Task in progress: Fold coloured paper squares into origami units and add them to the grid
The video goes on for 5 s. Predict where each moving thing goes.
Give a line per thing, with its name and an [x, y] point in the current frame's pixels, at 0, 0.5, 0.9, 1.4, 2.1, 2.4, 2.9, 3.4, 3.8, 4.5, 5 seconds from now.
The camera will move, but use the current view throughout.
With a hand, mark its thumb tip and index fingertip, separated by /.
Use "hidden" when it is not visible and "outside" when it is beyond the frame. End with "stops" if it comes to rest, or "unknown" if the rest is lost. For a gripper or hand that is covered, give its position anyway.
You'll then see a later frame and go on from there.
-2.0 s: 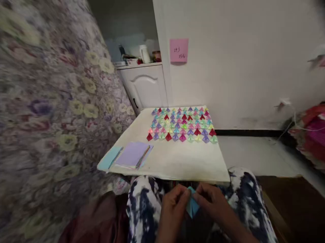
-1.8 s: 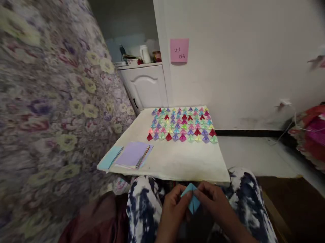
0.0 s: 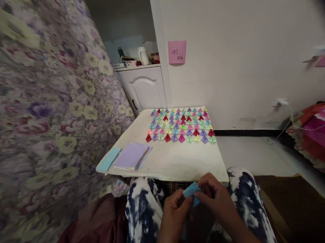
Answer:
light blue folded origami paper: [192, 192] [191, 190] [191, 191] [193, 193] [192, 191] [193, 189] [192, 190] [193, 187] [191, 188] [198, 200] [198, 203]
left hand: [194, 196]/[193, 204] [192, 193]/[192, 202] [195, 194]/[195, 201] [188, 191]/[196, 201] [190, 192]/[194, 201] [187, 193]/[192, 198] [191, 195]/[190, 202] [194, 197]/[192, 199] [191, 193]/[191, 198] [197, 201]/[197, 205] [198, 201]/[192, 192]
right hand: [196, 192]/[199, 191] [194, 195]/[196, 197] [196, 194]/[194, 195] [203, 198]/[195, 199] [197, 189]/[197, 192] [197, 189]/[201, 196] [192, 194]/[193, 197] [192, 195]/[193, 194] [195, 191]/[197, 195] [196, 189]/[198, 193] [195, 193]/[195, 196]

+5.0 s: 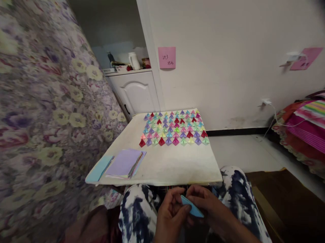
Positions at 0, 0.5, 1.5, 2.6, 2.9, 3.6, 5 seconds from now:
light blue folded origami paper: [192, 207] [186, 202] [183, 197] [182, 196] [186, 193] [185, 197] [184, 198]
left hand: [192, 205]/[186, 196] [186, 200]/[184, 200] [188, 200]/[188, 201] [186, 201]/[187, 194] [188, 203]/[187, 190] [184, 199]/[181, 203] [187, 201]/[187, 204]
right hand: [188, 197]/[189, 201] [190, 194]/[190, 199] [190, 197]/[194, 199] [188, 201]/[183, 202] [188, 202]/[186, 205] [188, 205]/[185, 205] [191, 200]/[191, 192]

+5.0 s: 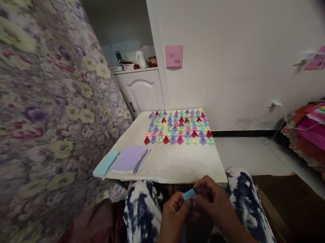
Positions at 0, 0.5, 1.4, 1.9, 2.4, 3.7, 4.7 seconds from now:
light blue folded origami paper: [189, 196] [190, 196] [186, 196] [188, 198] [193, 202] [189, 203] [193, 198]
left hand: [193, 198]/[192, 202] [194, 199]/[193, 202] [185, 197]/[189, 201] [190, 200]/[191, 203] [193, 200]/[196, 204] [186, 211]/[190, 207] [186, 201]/[188, 204]
right hand: [196, 198]/[196, 190] [194, 198]/[195, 199] [196, 206]/[187, 202] [196, 197]/[193, 193] [194, 194]/[196, 195] [192, 209]/[190, 204] [197, 199]/[196, 198]

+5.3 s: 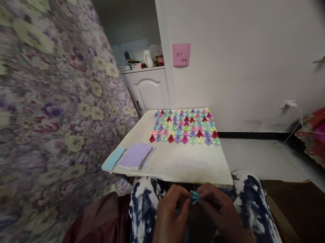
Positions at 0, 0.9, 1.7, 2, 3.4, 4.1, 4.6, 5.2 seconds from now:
light blue folded origami paper: [195, 197] [193, 197] [193, 200] [191, 199] [191, 203] [189, 197] [190, 195] [191, 193]
left hand: [189, 199]/[192, 203] [185, 200]/[189, 199] [188, 195]/[186, 197] [187, 199]/[189, 197] [186, 203]/[194, 198] [188, 196]/[193, 192] [189, 198]/[194, 193] [196, 198]/[198, 191]
right hand: [200, 201]/[200, 203] [199, 204]/[199, 205] [202, 204]/[201, 206] [201, 204]/[198, 206] [200, 204]/[197, 208] [198, 198]/[196, 197] [197, 203]/[193, 194] [199, 196]/[196, 198]

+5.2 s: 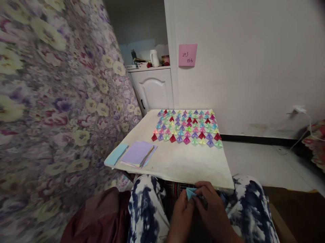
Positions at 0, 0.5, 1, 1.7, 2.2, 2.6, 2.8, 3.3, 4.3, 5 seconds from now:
light blue folded origami paper: [191, 194] [193, 192] [193, 196] [191, 197] [187, 177] [186, 154] [187, 154] [189, 155] stops
left hand: [196, 198]/[198, 192] [190, 200]/[196, 200] [185, 196]/[189, 197] [186, 200]/[192, 193] [184, 178]/[188, 179] [183, 154]/[185, 155] [184, 154]/[186, 154] [185, 153]/[187, 153] [186, 154]/[189, 150] [188, 154]/[191, 156]
right hand: [199, 197]/[195, 199] [199, 199]/[193, 202] [201, 199]/[196, 200] [198, 198]/[193, 200] [191, 179]/[189, 182] [190, 155]/[189, 156] [190, 155]/[188, 157] [196, 149]/[193, 147] [196, 156]/[194, 156] [196, 156]/[193, 155]

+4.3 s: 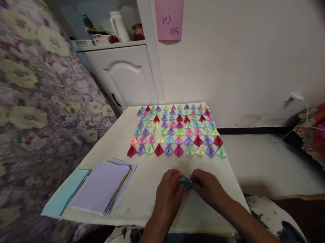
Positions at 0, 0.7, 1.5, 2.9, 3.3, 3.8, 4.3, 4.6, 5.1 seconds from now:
left hand: [181, 185]/[185, 178] [184, 184]/[189, 184] [185, 184]/[188, 182] [176, 185]/[182, 179] [175, 184]/[181, 178] [173, 184]/[179, 176] [173, 184]/[180, 181] [174, 184]/[179, 185] [172, 185]/[178, 188]
right hand: [196, 183]/[194, 184] [196, 184]/[192, 182] [196, 185]/[191, 182] [186, 183]/[184, 185] [185, 182]/[185, 188] [185, 180]/[184, 186] stops

